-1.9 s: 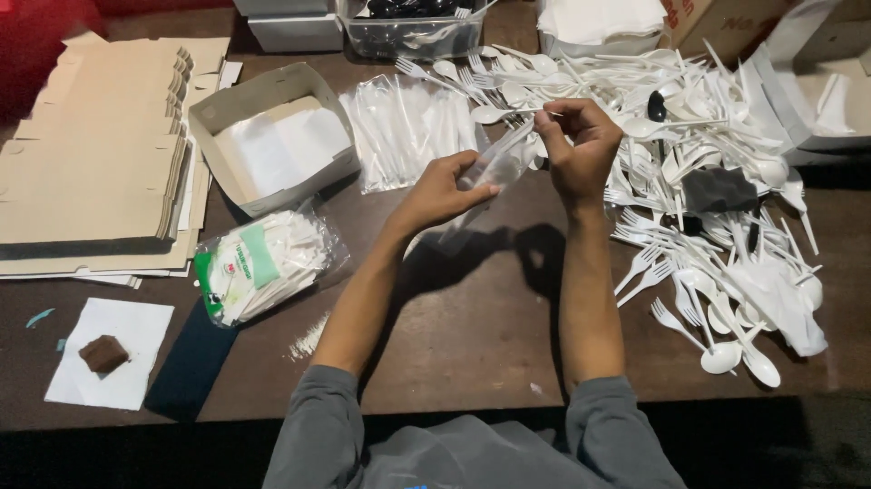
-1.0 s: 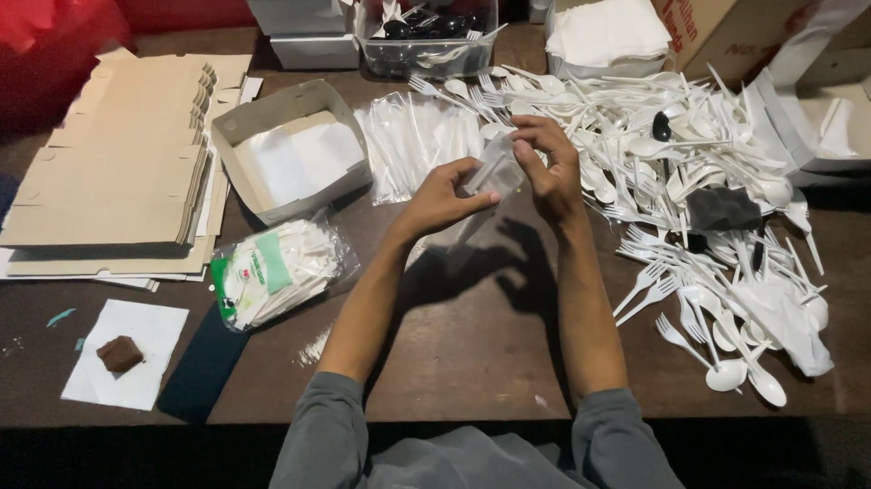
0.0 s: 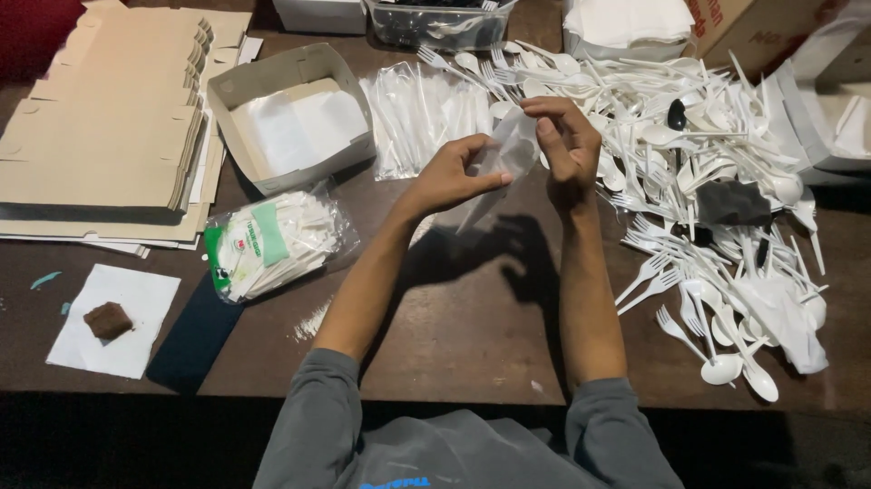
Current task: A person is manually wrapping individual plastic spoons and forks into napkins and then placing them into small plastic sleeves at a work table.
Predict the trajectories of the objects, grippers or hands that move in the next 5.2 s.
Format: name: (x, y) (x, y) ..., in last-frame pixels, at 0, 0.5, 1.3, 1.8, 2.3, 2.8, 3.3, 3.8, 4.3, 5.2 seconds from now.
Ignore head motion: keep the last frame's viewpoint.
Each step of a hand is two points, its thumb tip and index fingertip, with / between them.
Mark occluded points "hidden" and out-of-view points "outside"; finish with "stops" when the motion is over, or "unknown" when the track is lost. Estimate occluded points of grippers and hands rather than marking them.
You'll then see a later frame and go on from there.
clear sleeve filled with wrapped cutlery: (499, 166) (498, 186) (424, 143) (442, 114) (423, 116) hidden hidden hidden hidden hidden
white paper napkin: (324, 125) (324, 125) (324, 125) (324, 125) (324, 125) (330, 122) (329, 118) (380, 94) (515, 209) (499, 245)
left hand: (515, 175)/(507, 155) (513, 187)/(507, 171) (404, 131)/(391, 124) (298, 131)/(300, 125) (298, 161)/(299, 151) (324, 180)/(332, 182) (321, 167)/(325, 167) (316, 131)/(298, 108) (481, 192)/(474, 177) (478, 220)/(478, 207)
right hand: (541, 116)/(529, 110) (525, 112)/(533, 104) (431, 181)/(436, 180) (435, 137)/(445, 136) (415, 110)/(419, 108) (319, 105)/(324, 71) (326, 95)/(326, 83) (397, 79)/(401, 63) (550, 189)/(554, 165) (578, 202)/(591, 192)

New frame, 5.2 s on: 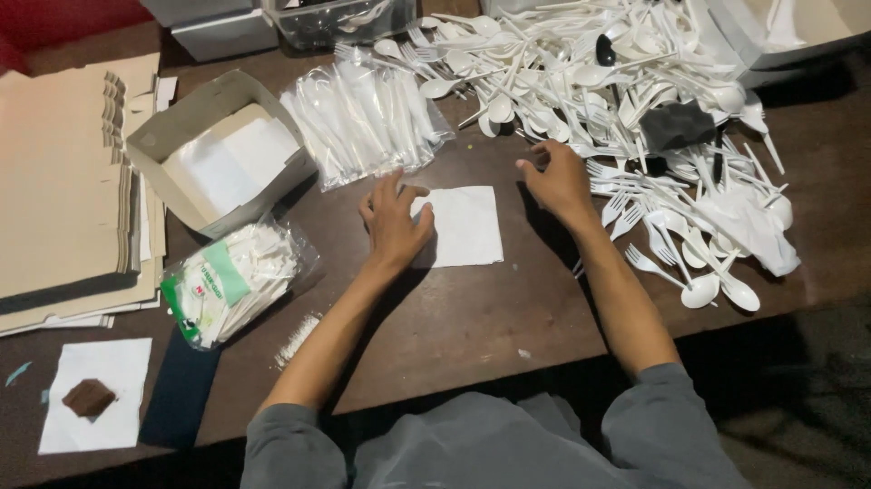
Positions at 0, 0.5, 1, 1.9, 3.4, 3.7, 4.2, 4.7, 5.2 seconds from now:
white plastic spoon: hidden hidden (524, 118) (430, 151) (451, 227) (451, 227) (451, 227) (451, 227) (460, 233)
white plastic fork: hidden hidden hidden hidden hidden (520, 95) (483, 118) (420, 222) (453, 238)
left hand: (426, 208)/(424, 195) (467, 217)/(463, 211) (463, 213)/(460, 206) (449, 172)/(425, 135) (410, 197)/(413, 193) (412, 194)/(412, 193) (405, 188)/(406, 184) (394, 190)/(387, 179) (435, 206)/(428, 198)
right hand: (520, 165)/(531, 152) (511, 132)/(513, 112) (512, 113)/(517, 112) (420, 147)/(434, 153) (524, 119)/(529, 107) (522, 105)/(522, 100) (469, 125)/(479, 123) (432, 223)/(437, 216) (477, 247)/(473, 239)

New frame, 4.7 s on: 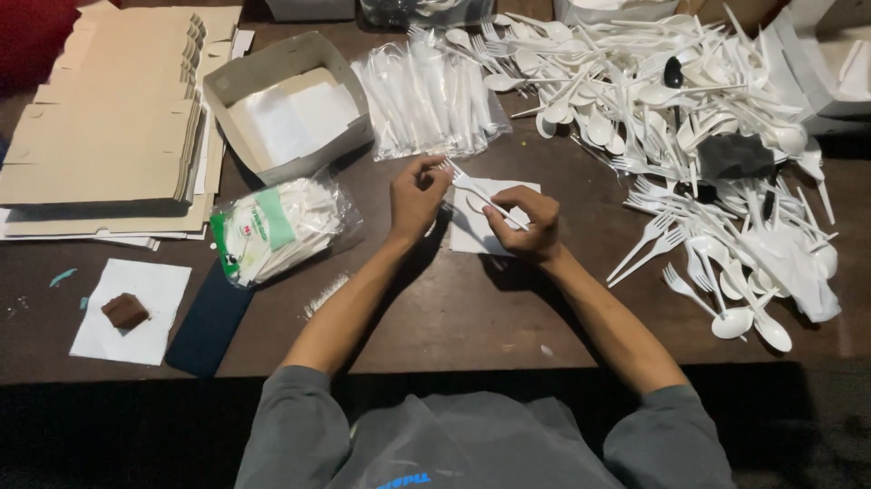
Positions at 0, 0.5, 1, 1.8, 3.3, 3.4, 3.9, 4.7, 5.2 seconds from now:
white plastic fork: (482, 196) (500, 220) (496, 223) hidden hidden hidden (497, 221) stops
empty clear plastic sleeve: hidden hidden hidden hidden (272, 111) (276, 110) (397, 90) (469, 146) (461, 162)
left hand: (449, 168)/(444, 157) (483, 192)/(478, 183) (479, 200)/(473, 186) (253, 152)/(223, 144) (258, 163)/(230, 149) (243, 151)/(217, 144) (361, 107)/(336, 75) (425, 140)/(421, 124) (416, 129)/(412, 116)
right hand: (484, 205)/(490, 198) (519, 239)/(517, 230) (511, 240)/(515, 236) (312, 126)/(324, 124) (301, 104)/(283, 67) (312, 97)/(286, 56) (461, 81)/(414, 17) (513, 125)/(516, 90) (497, 124)/(505, 110)

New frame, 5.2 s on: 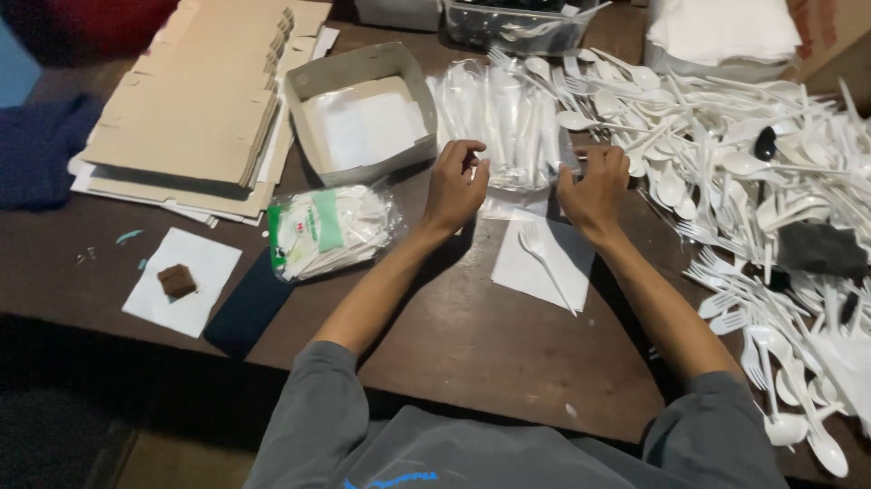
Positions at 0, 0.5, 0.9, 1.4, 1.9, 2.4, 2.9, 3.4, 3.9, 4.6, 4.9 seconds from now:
white paper napkin: (543, 262) (543, 262) (543, 262) (543, 262) (543, 262) (543, 262) (543, 262) (543, 262) (547, 261) (558, 259) (563, 260)
empty clear plastic sleeve: (521, 198) (540, 204) stops
paper-wrapped toothpick: hidden hidden hidden hidden (369, 212) (452, 224) (463, 254) (472, 241) stops
left hand: (485, 161)/(483, 148) (306, 197)/(304, 193) (307, 208)/(307, 203) (305, 211)/(306, 205) (306, 212)/(307, 207) (310, 212)/(309, 206) (312, 209)/(310, 204) (307, 180)/(304, 179) (540, 237)/(549, 221) (542, 240)/(547, 225) (548, 233)/(551, 218)
right hand: (566, 166)/(578, 154) (393, 198)/(389, 193) (366, 212)/(376, 210) (370, 203)/(380, 210) (371, 210)/(400, 220) (439, 204)/(446, 201) (454, 222)/(465, 218) (574, 212)/(584, 210) (580, 254)/(595, 237) (592, 242)/(609, 208) (598, 241)/(614, 204)

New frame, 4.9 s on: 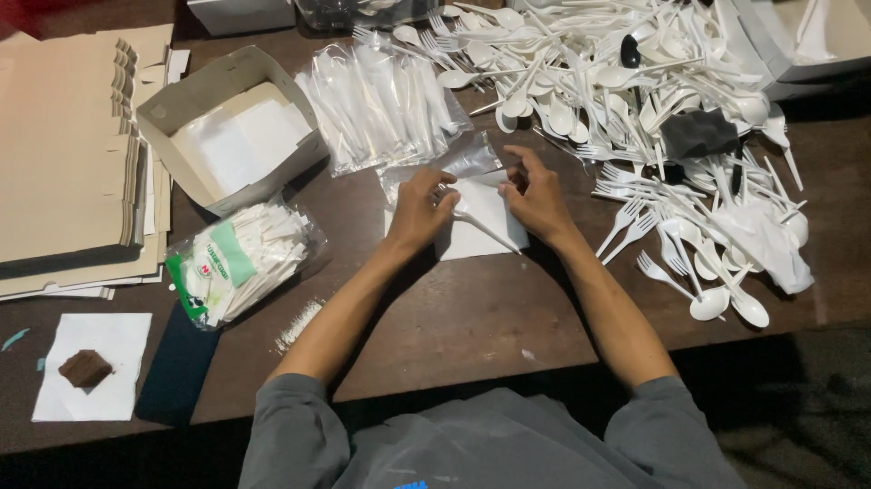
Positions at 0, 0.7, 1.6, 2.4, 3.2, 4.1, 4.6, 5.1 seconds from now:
white paper napkin: (479, 216) (479, 223) (465, 232) (466, 236) (476, 232) (476, 228) (477, 220) (470, 213)
left hand: (456, 195)/(454, 180) (454, 194)/(449, 189) (457, 199)/(451, 198) (471, 210)/(472, 202) (464, 215)/(463, 208) (459, 217)/(463, 200) (468, 213)/(474, 193) (455, 204)/(470, 184)
right hand: (504, 188)/(506, 148) (497, 196)/(496, 159) (477, 221)/(470, 212) (476, 223)/(476, 209) (494, 219)/(493, 214) (490, 219)/(489, 208) (489, 212)/(490, 204) (489, 200)/(484, 191)

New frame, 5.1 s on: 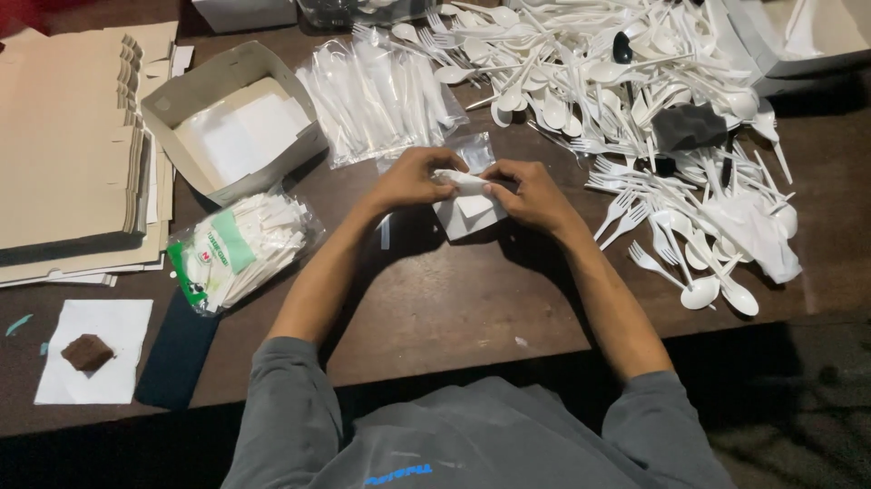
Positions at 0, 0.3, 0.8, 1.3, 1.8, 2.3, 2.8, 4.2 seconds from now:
empty clear plastic sleeve: (442, 152) (442, 152) (442, 152) (442, 152) (442, 152) (442, 152) (442, 152) (402, 124)
left hand: (453, 192)/(467, 172) (462, 180)/(466, 172) (457, 197)/(459, 191) (462, 202)/(464, 182) (461, 192)/(465, 190) (462, 205)/(462, 186) (469, 211)/(460, 194) (407, 133)/(393, 113)
right hand: (485, 187)/(481, 179) (483, 190)/(477, 181) (478, 199)/(471, 191) (483, 184)/(475, 180) (484, 190)/(480, 189) (480, 195)/(476, 191) (492, 207)/(495, 204) (421, 140)/(425, 103)

